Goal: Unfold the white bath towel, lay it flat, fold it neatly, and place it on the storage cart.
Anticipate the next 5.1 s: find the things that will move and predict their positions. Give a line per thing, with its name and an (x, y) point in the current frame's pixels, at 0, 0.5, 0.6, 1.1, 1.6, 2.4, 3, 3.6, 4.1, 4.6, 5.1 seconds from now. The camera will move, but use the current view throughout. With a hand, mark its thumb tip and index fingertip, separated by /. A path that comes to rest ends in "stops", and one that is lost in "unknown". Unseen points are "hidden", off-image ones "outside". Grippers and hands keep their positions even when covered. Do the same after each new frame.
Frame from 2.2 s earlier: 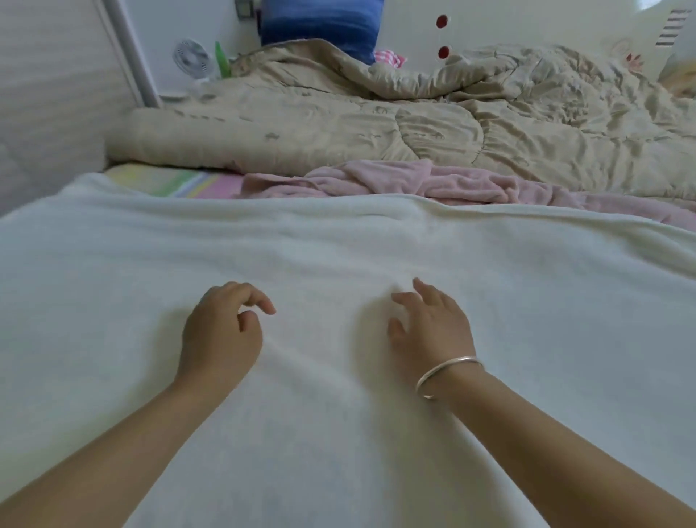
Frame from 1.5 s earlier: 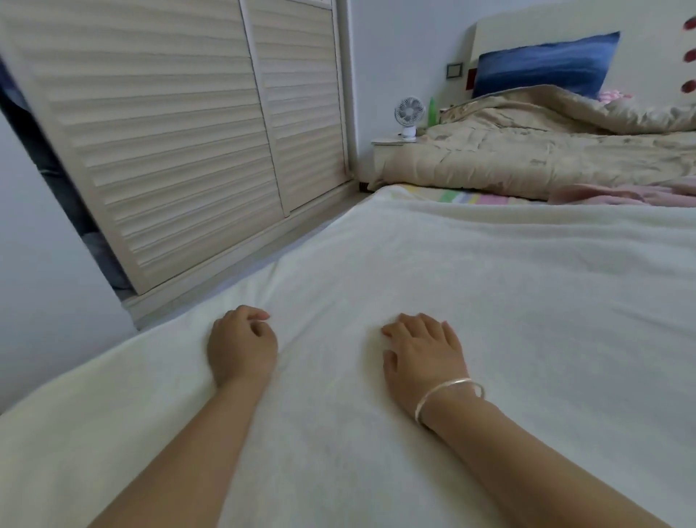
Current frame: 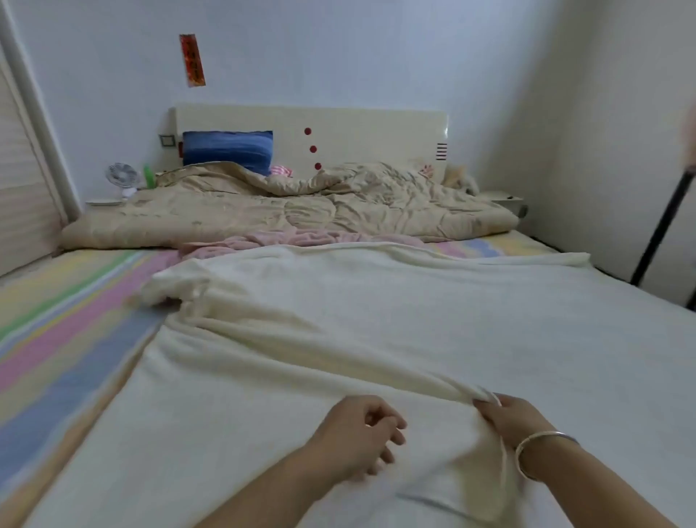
white bath towel: (370, 365) (444, 364) (458, 366) (500, 386) (553, 377) (611, 346) (685, 364) outside outside outside outside
left hand: (390, 419)/(402, 431) (585, 421)/(604, 425) (652, 430)/(676, 433) outside outside outside/(681, 396) outside outside outside outside outside
right hand: (476, 407)/(470, 415) outside outside outside outside outside outside outside outside outside outside

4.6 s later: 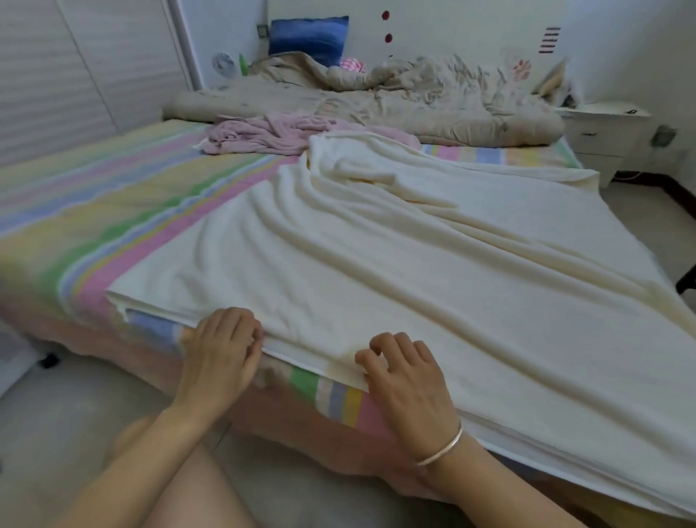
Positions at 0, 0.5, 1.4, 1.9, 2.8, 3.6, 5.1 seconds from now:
white bath towel: (435, 267) (429, 267) (414, 259) (367, 247) (390, 252) (418, 273) (429, 211)
left hand: (253, 340)/(252, 336) (241, 312)/(257, 302) (215, 332)/(219, 318) (109, 290)/(105, 283) (311, 299)/(301, 272) (503, 444)/(494, 422) (449, 211)/(452, 208)
right hand: (388, 377)/(370, 365) (405, 370)/(385, 346) (338, 391)/(350, 377) (259, 304)/(258, 294) (354, 345)/(361, 307) (544, 450)/(551, 439) (492, 236)/(496, 243)

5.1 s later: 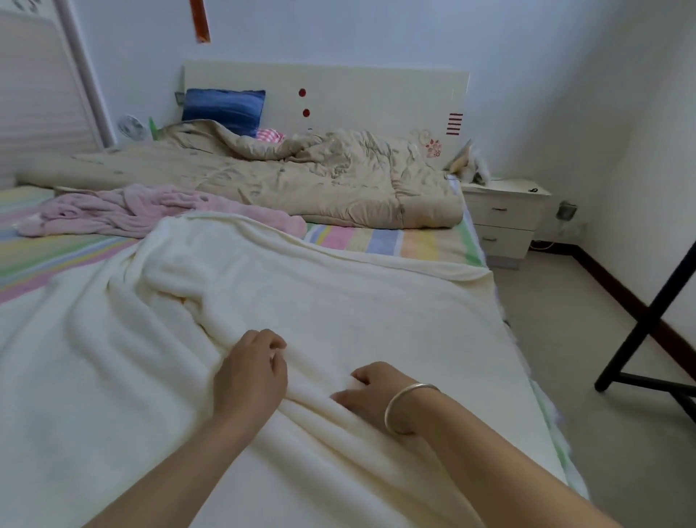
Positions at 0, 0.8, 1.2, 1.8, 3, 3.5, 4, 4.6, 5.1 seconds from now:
white bath towel: (223, 365) (234, 427) (298, 334) (306, 306) (296, 324) (321, 308) (305, 312) (316, 306) (349, 304)
left hand: (275, 350)/(282, 344) (356, 386)/(372, 382) (399, 305)/(405, 298) (364, 301)/(371, 295) (344, 292)/(346, 297) (404, 288)/(392, 275) (399, 305)/(386, 286) (391, 277)/(386, 285) (371, 257)/(363, 261)
right hand: (332, 393)/(345, 398) (480, 324)/(495, 351) (467, 316)/(459, 322) (441, 253)/(428, 240) (375, 276)/(383, 278) (455, 260)/(445, 273) (404, 284)/(416, 281) (468, 275)/(469, 277) (452, 266)/(455, 273)

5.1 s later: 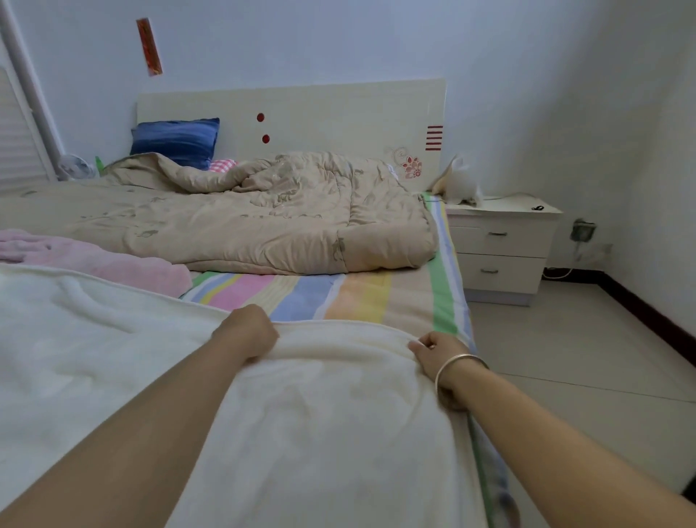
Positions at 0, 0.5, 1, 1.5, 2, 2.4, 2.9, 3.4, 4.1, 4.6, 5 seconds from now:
white bath towel: (217, 425) (206, 427) (243, 428) (181, 438) outside outside outside outside stops
left hand: (274, 328)/(265, 334) (250, 330)/(252, 324) (291, 310)/(292, 309) (336, 368)/(339, 335) outside unknown
right hand: (410, 338)/(416, 351) (414, 339)/(421, 348) (438, 332)/(450, 339) (471, 347)/(474, 363) outside outside unknown

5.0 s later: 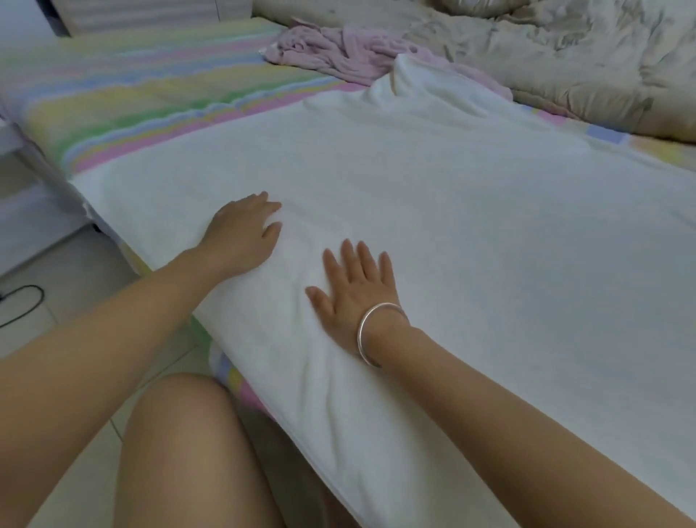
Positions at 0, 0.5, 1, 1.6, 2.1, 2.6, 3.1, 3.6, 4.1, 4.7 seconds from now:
white bath towel: (435, 234) (435, 234) (435, 234) (435, 234) (435, 234) (435, 234) (436, 177) (447, 179) (438, 173) (454, 194)
left hand: (277, 219)/(276, 198) (155, 195)/(175, 173) (147, 198)/(158, 173) (221, 134)/(240, 126) (296, 114)/(313, 111) (333, 101)/(338, 106) (338, 92)/(343, 92) (382, 91)/(377, 89) (379, 95)/(377, 101) (415, 66)/(428, 63)
right hand: (314, 285)/(329, 246) (151, 251)/(178, 214) (214, 212)/(242, 193) (235, 170)/(258, 152) (338, 137)/(367, 137) (341, 117)/(361, 111) (407, 88)/(407, 92) (400, 68)/(406, 79) (398, 55)/(407, 58) (458, 62)/(451, 91)

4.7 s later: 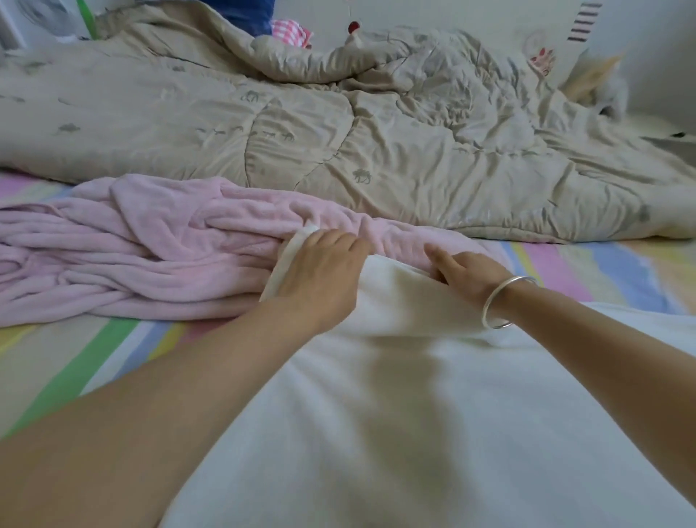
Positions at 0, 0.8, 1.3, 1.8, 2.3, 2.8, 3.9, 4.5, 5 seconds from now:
white bath towel: (478, 425) (472, 428) (454, 426) (459, 421) (471, 439) (489, 505) outside hidden hidden
left hand: (341, 269)/(362, 252) (289, 233)/(291, 225) unknown
right hand: (426, 245)/(428, 291) (524, 285)/(533, 309) (578, 339)/(574, 336) (597, 315)/(583, 312) (668, 312)/(654, 303) outside unknown

